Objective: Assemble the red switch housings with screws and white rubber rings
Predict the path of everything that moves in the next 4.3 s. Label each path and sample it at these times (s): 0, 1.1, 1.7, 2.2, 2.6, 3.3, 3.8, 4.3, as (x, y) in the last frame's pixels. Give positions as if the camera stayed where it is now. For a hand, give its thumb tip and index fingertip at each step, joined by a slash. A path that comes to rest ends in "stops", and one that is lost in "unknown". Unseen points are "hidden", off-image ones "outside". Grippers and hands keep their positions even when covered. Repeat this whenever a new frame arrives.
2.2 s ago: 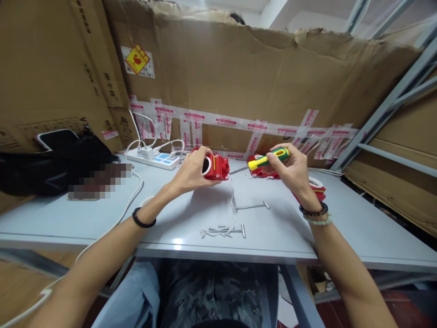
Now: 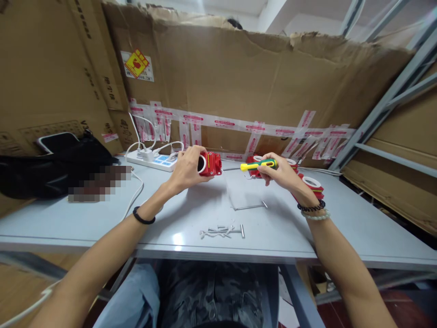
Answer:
green and yellow screwdriver: (251, 166) (261, 163) (278, 164) (249, 181) (250, 180) (254, 180) (252, 182) (256, 180)
assembled red switch housing: (208, 164) (211, 166) (213, 169) (217, 173) (219, 172) (222, 172) (223, 174) (229, 178)
left hand: (211, 175)/(206, 154) (217, 177)/(206, 154) (221, 180)/(210, 158) (226, 186)/(215, 162) (226, 186)/(217, 162) (230, 186)/(218, 162) (227, 183)/(221, 163) (230, 187)/(228, 169)
right hand: (257, 167)/(262, 163) (273, 150)/(276, 164) (294, 153)/(293, 159) (236, 180)/(233, 180) (234, 179)/(236, 182) (241, 179)/(239, 180) (240, 181)/(239, 184) (244, 183)/(245, 186)

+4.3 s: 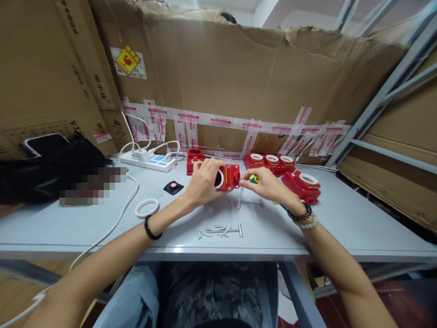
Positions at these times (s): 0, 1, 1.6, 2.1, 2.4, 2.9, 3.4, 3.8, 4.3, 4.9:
green and yellow screwdriver: (253, 179) (269, 183) (278, 178) (284, 174) (256, 175) (253, 186) (271, 212) (264, 209) stops
assembled red switch housing: (226, 178) (251, 195) (278, 191) (282, 186) (290, 183) stops
red switch housing cover: (195, 158) (195, 158) (195, 158) (194, 158) (196, 157) (212, 174) (220, 186) (225, 185) (242, 170) (243, 173)
red switch housing base: (193, 169) (193, 169) (193, 169) (196, 169) (199, 171) (214, 185) (225, 198) (226, 205) stops
left hand: (228, 186)/(225, 168) (251, 210)/(254, 177) (208, 183)/(208, 168) (204, 168)/(199, 159) (210, 168)/(204, 155) (207, 192)/(220, 180) (216, 205)/(211, 197) (220, 205)/(214, 196) (220, 182)/(219, 169) (170, 195)/(162, 184)
right hand: (242, 181)/(242, 185) (256, 198)/(247, 170) (275, 187)/(286, 184) (272, 171)/(285, 163) (245, 176)/(252, 170) (244, 190)/(245, 183) (246, 198)/(246, 192) (248, 202)/(243, 176) (249, 170)/(247, 156) (246, 173)/(247, 156)

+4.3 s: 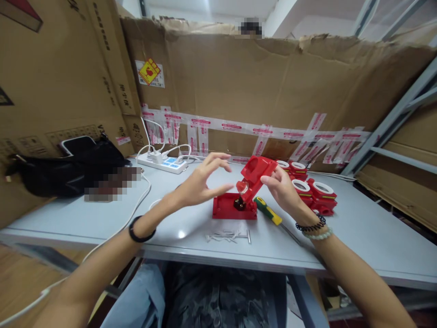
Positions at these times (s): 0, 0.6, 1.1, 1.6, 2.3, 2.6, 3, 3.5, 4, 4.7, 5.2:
red switch housing cover: (255, 177) (255, 179) (256, 179) (255, 180) (257, 179) (258, 177) (259, 176) (263, 187) (261, 194) (260, 194) (262, 198)
white rubber ring: (156, 205) (156, 205) (156, 205) (156, 205) (239, 161) (250, 168) (240, 170) (252, 180) (252, 182) stops
left hand: (231, 187)/(230, 174) (181, 197)/(173, 186) (231, 229)/(228, 226) (185, 195)/(179, 181) (241, 171)/(235, 156) (251, 176)/(246, 153) (243, 183)/(236, 158) (253, 198)/(257, 170) (255, 199)/(257, 168) (250, 196)/(261, 172) (247, 197)/(262, 175)
right hand: (260, 177)/(257, 162) (257, 179)/(258, 162) (257, 180)/(259, 162) (255, 182)/(259, 162) (259, 183)/(264, 160) (257, 187)/(266, 162) (257, 187)/(268, 157) (267, 197)/(264, 164) (266, 198)/(259, 171) (264, 198)/(259, 169) (268, 193)/(254, 174)

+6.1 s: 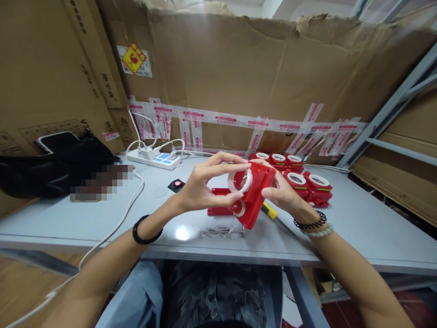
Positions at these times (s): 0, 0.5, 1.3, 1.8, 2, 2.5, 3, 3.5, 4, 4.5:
red switch housing cover: (253, 192) (254, 193) (255, 194) (260, 194) (256, 192) (257, 193) (253, 195) (252, 184) (252, 181) (254, 179)
left hand: (243, 195)/(253, 167) (242, 197)/(256, 168) (240, 202)/(253, 171) (238, 201)/(255, 175) (243, 198)/(249, 157) (233, 191)/(253, 177) (238, 196)/(250, 170) (241, 194)/(241, 168) (240, 184)/(238, 166) (236, 192)/(251, 165)
right hand: (259, 192)/(250, 165) (261, 191)/(251, 166) (261, 189)/(246, 168) (264, 176)/(246, 177) (264, 177)/(246, 172) (260, 174)/(243, 175) (257, 183)/(247, 172) (249, 204)/(257, 165) (243, 203)/(264, 164) (247, 202)/(261, 157)

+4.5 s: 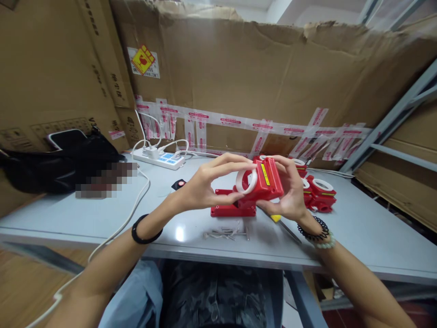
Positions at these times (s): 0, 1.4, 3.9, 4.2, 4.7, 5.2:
red switch housing cover: (261, 181) hidden (268, 197) (266, 194) (264, 194) (268, 194)
white rubber ring: (247, 179) (248, 187) (248, 189) (247, 184) (248, 184) (251, 187)
left hand: (242, 194)/(259, 168) (245, 196)/(261, 178) (243, 193)/(259, 185) (241, 193)/(257, 181) (254, 201)/(253, 171) (247, 200)/(258, 179)

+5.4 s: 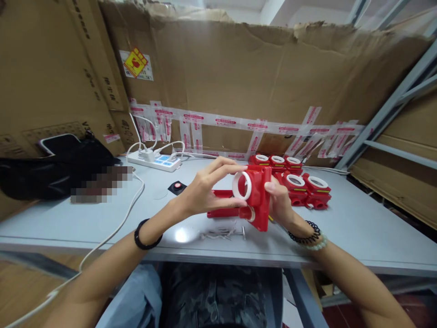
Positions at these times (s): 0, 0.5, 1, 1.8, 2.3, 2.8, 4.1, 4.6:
red switch housing cover: (255, 195) (258, 199) (259, 194) (255, 184) (256, 182) (257, 209) (247, 189) (258, 180)
white rubber ring: (242, 186) (246, 189) (246, 185) (242, 179) (240, 182) (242, 195) (236, 179) (244, 179)
left hand: (246, 205)/(248, 168) (248, 207)/(254, 176) (250, 202)/(253, 172) (245, 187)/(245, 171) (245, 201)/(251, 174) (248, 223)/(254, 181) (239, 178)/(240, 172) (241, 195)/(259, 173)
right hand: (262, 180)/(250, 173) (263, 173)/(246, 183) (263, 178)/(251, 170) (247, 195)/(265, 170) (239, 202)/(257, 162) (257, 175)/(247, 194) (241, 194)/(255, 174) (241, 200)/(262, 157)

